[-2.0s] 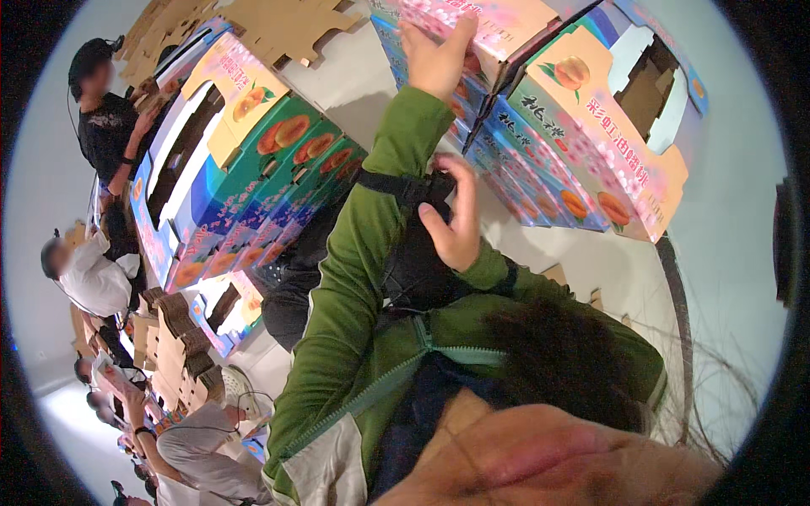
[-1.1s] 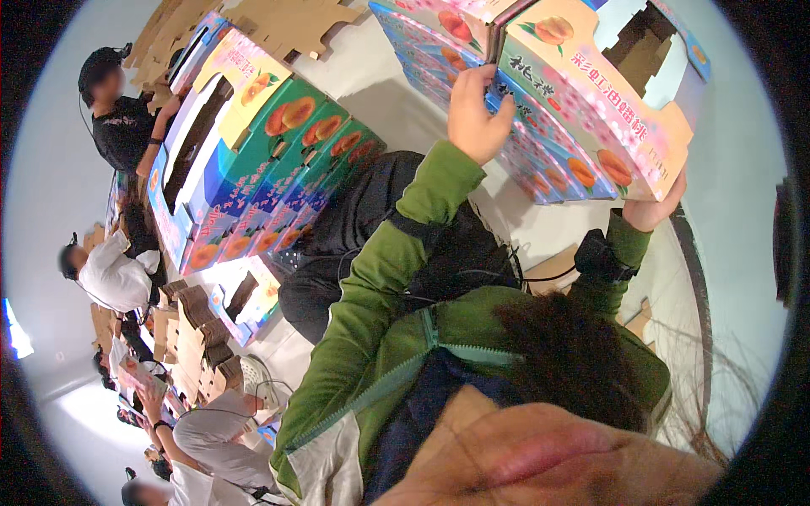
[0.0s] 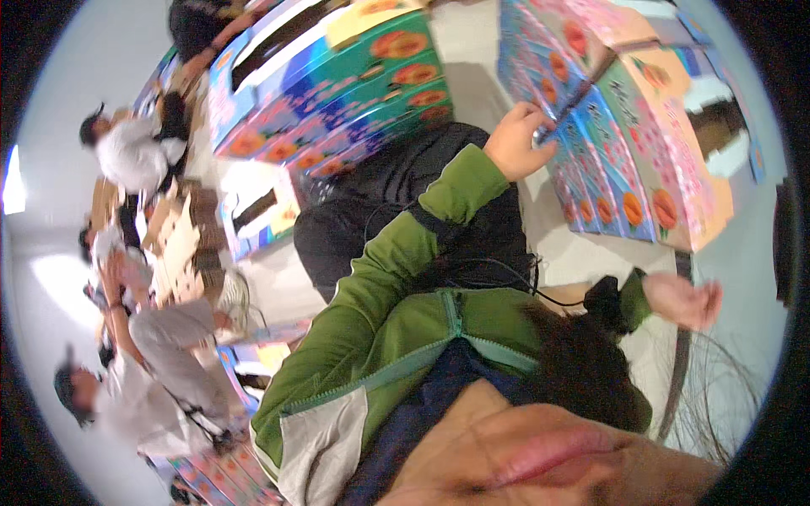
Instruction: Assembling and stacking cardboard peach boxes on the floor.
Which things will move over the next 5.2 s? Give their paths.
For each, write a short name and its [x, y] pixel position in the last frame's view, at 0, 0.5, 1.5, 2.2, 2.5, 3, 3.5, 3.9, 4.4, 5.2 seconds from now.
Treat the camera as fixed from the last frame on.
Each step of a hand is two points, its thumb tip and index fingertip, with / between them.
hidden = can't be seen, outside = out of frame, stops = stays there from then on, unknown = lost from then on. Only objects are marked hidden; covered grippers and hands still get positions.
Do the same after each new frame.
blue and yellow peach box with green side: [266, 367] [266, 367] [262, 376] [238, 313] [252, 281] [266, 291] [278, 288] [254, 294] [194, 266] [264, 54]
left hand: [551, 145]/[549, 123] [299, 250]/[295, 245] [313, 363]/[296, 370] [297, 300]/[274, 302] [297, 265]/[278, 270] [300, 272]/[286, 279] [325, 267]/[309, 273] [303, 283]/[283, 287] [277, 251]/[238, 258] [208, 145]/[179, 132]
right hand: [706, 308]/[718, 299] [409, 259]/[439, 241] [298, 359]/[287, 326] [270, 264]/[266, 246] [271, 228]/[273, 223] [277, 245]/[284, 235] [299, 248]/[302, 234] [272, 257]/[272, 244] [242, 253]/[249, 163] outside

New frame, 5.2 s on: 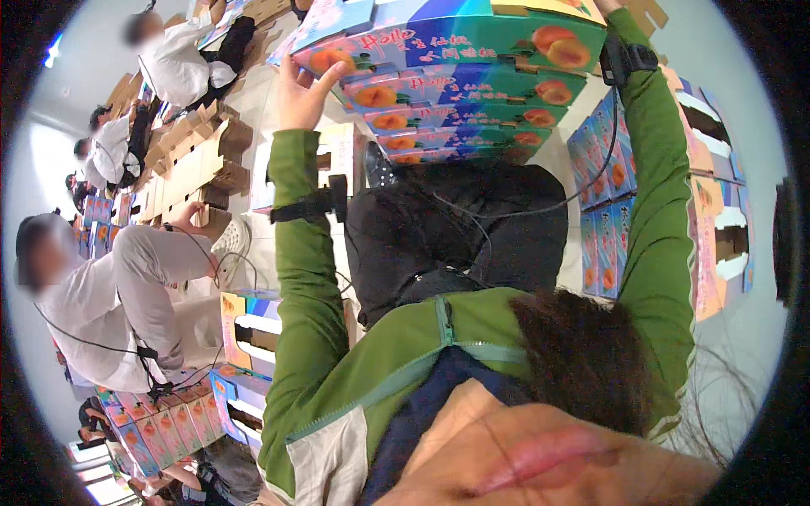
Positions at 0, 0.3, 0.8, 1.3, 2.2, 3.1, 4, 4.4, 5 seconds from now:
blue and yellow peach box with green side: [449, 28] [440, 38] [452, 40] [460, 46] [463, 42] [465, 15] stops
blue and yellow peach box with blue side: [323, 164] [323, 164] [323, 164] [323, 164] [323, 164] [308, 171] [307, 175] [282, 175] [275, 142]
left hand: [345, 72]/[310, 42] [356, 81]/[294, 45] [369, 79]/[337, 55] [372, 76]/[349, 58] [375, 85]/[350, 67] [306, 181]/[307, 214] [299, 180]/[282, 217] [268, 191]/[250, 212] [270, 222]/[283, 199]
right hand: outside outside outside/[564, 3] [603, 53]/[584, 41] [605, 63]/[586, 54] [576, 159]/[561, 160] [460, 189]/[459, 197] [382, 203]/[385, 187] [374, 244]/[409, 159]

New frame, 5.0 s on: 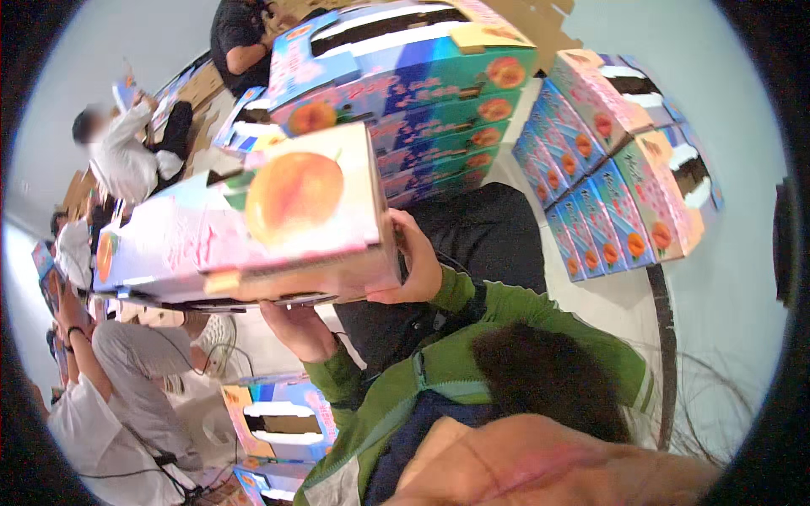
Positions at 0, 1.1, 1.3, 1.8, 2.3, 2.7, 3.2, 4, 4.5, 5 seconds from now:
blue and yellow peach box with blue side: [247, 221] [633, 152] [619, 129] [598, 92] [600, 95] [599, 95] [617, 83] [635, 76] stops
yellow and blue peach box with pink blossom side: [247, 124] [247, 124] [247, 124] [247, 124] [247, 124] [247, 124] [247, 124] [247, 124] [268, 124] [246, 132]
left hand: [261, 302]/[267, 278] [578, 119]/[579, 129] [593, 115]/[591, 122] [607, 68]/[584, 61] [605, 55]/[581, 38] [593, 61]/[566, 46] [606, 96]/[578, 62] [302, 232]/[308, 233] [279, 142]/[289, 150] [251, 157]/[260, 152]
right hand: [372, 298]/[382, 209] [737, 154]/[724, 160] [719, 116]/[706, 120] [688, 115]/[690, 104] [671, 116]/[677, 94] [670, 111]/[675, 90] [676, 122]/[676, 97] [494, 284]/[457, 263] [473, 291]/[448, 281] [469, 271]/[455, 263]

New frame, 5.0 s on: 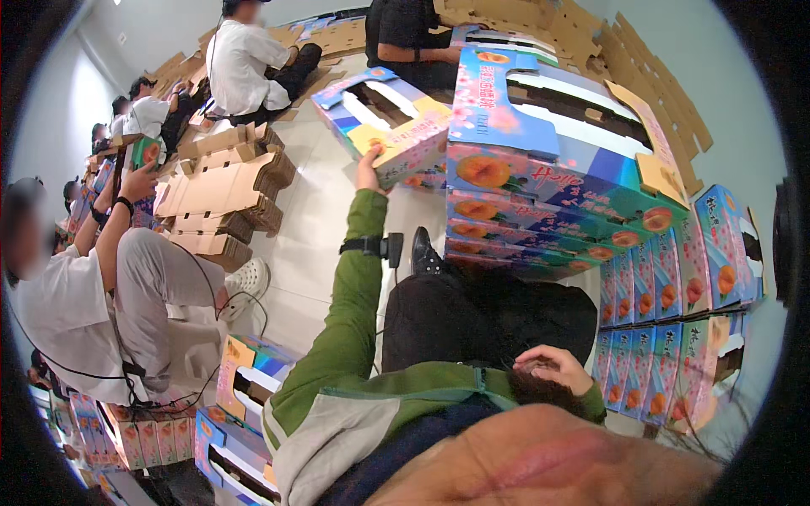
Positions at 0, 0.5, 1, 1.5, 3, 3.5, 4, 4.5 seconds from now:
blue and yellow peach box with green side: [567, 133] [567, 133] [567, 133] [567, 133] [567, 133] [567, 133] [567, 133] [572, 161]
yellow and blue peach box with pink blossom side: [383, 120] [299, 83] [694, 332] [710, 449] [724, 371] stops
left hand: [375, 145]/[385, 144] [254, 179]/[274, 151] [533, 238]/[570, 186] [722, 354]/[721, 358] [698, 349]/[692, 332] [627, 383]/[624, 364] [440, 210]/[432, 197] [472, 125]/[465, 101]
right hand: [532, 373]/[521, 357] [543, 386]/[536, 370] [647, 456]/[665, 413] [676, 497]/[703, 463] [703, 439]/[709, 423] [685, 452]/[700, 442] [653, 223]/[677, 210] [678, 179]/[669, 170]

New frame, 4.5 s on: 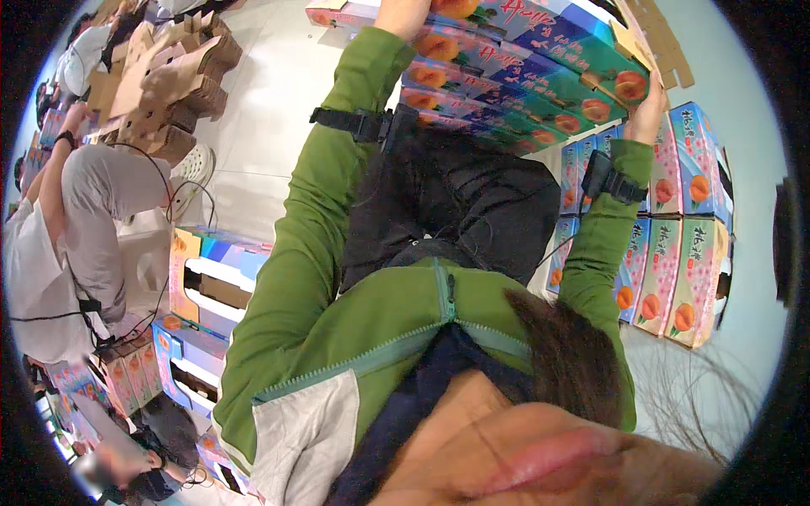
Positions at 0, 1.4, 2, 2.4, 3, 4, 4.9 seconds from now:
blue and yellow peach box with green side: [544, 25] [254, 157] [261, 178] [260, 198] [258, 197] [282, 233] [282, 233]
blue and yellow peach box with green side: [519, 66] [519, 66] [519, 66] [519, 66] [519, 66] [529, 42] [379, 129]
left hand: outside [149, 191]/[154, 181] [334, 269]/[318, 265] [314, 257]/[296, 249] [295, 211]/[283, 206] [402, 17]/[397, 21] [204, 191]/[215, 165]
right hand: [657, 72]/[646, 65] [325, 138]/[321, 144] [285, 187]/[290, 191] [294, 215]/[301, 218] [302, 229]/[308, 228] [628, 114]/[611, 95] [515, 120]/[500, 90]

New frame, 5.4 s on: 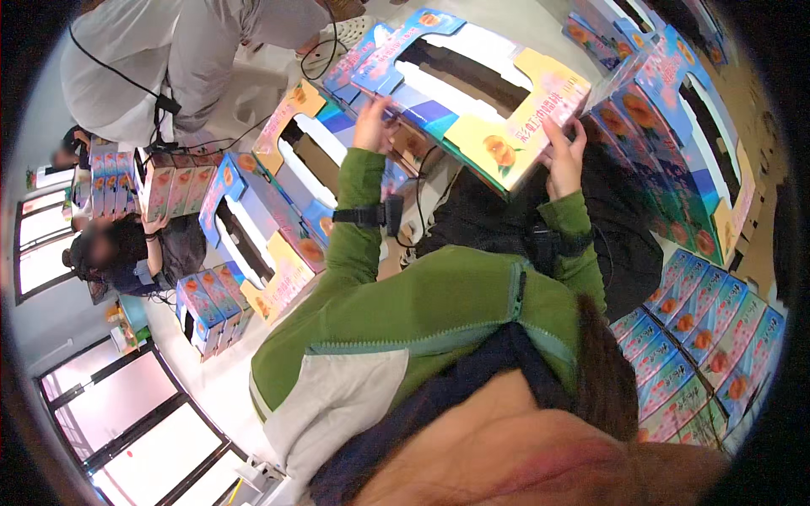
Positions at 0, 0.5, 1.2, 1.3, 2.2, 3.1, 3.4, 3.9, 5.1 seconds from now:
blue and yellow peach box with green side: [462, 95] [415, 81] [399, 98] [399, 93] [397, 90] [397, 86] [399, 83] [399, 82] [443, 100]
left hand: [384, 97]/[385, 97] [384, 109]/[379, 104] [412, 128]/[387, 106] [425, 135]/[400, 109] [411, 235]/[405, 232] [449, 139]/[423, 113] [451, 143]/[426, 118] [451, 141]/[424, 118] [645, 101]/[625, 80]
right hand: [550, 121]/[570, 120] [470, 105]/[504, 100] [449, 126]/[475, 114] [449, 125]/[469, 113] [442, 134]/[467, 119] [492, 73]/[492, 89] [473, 74]/[476, 89] [472, 72]/[467, 90] [728, 235]/[721, 222]

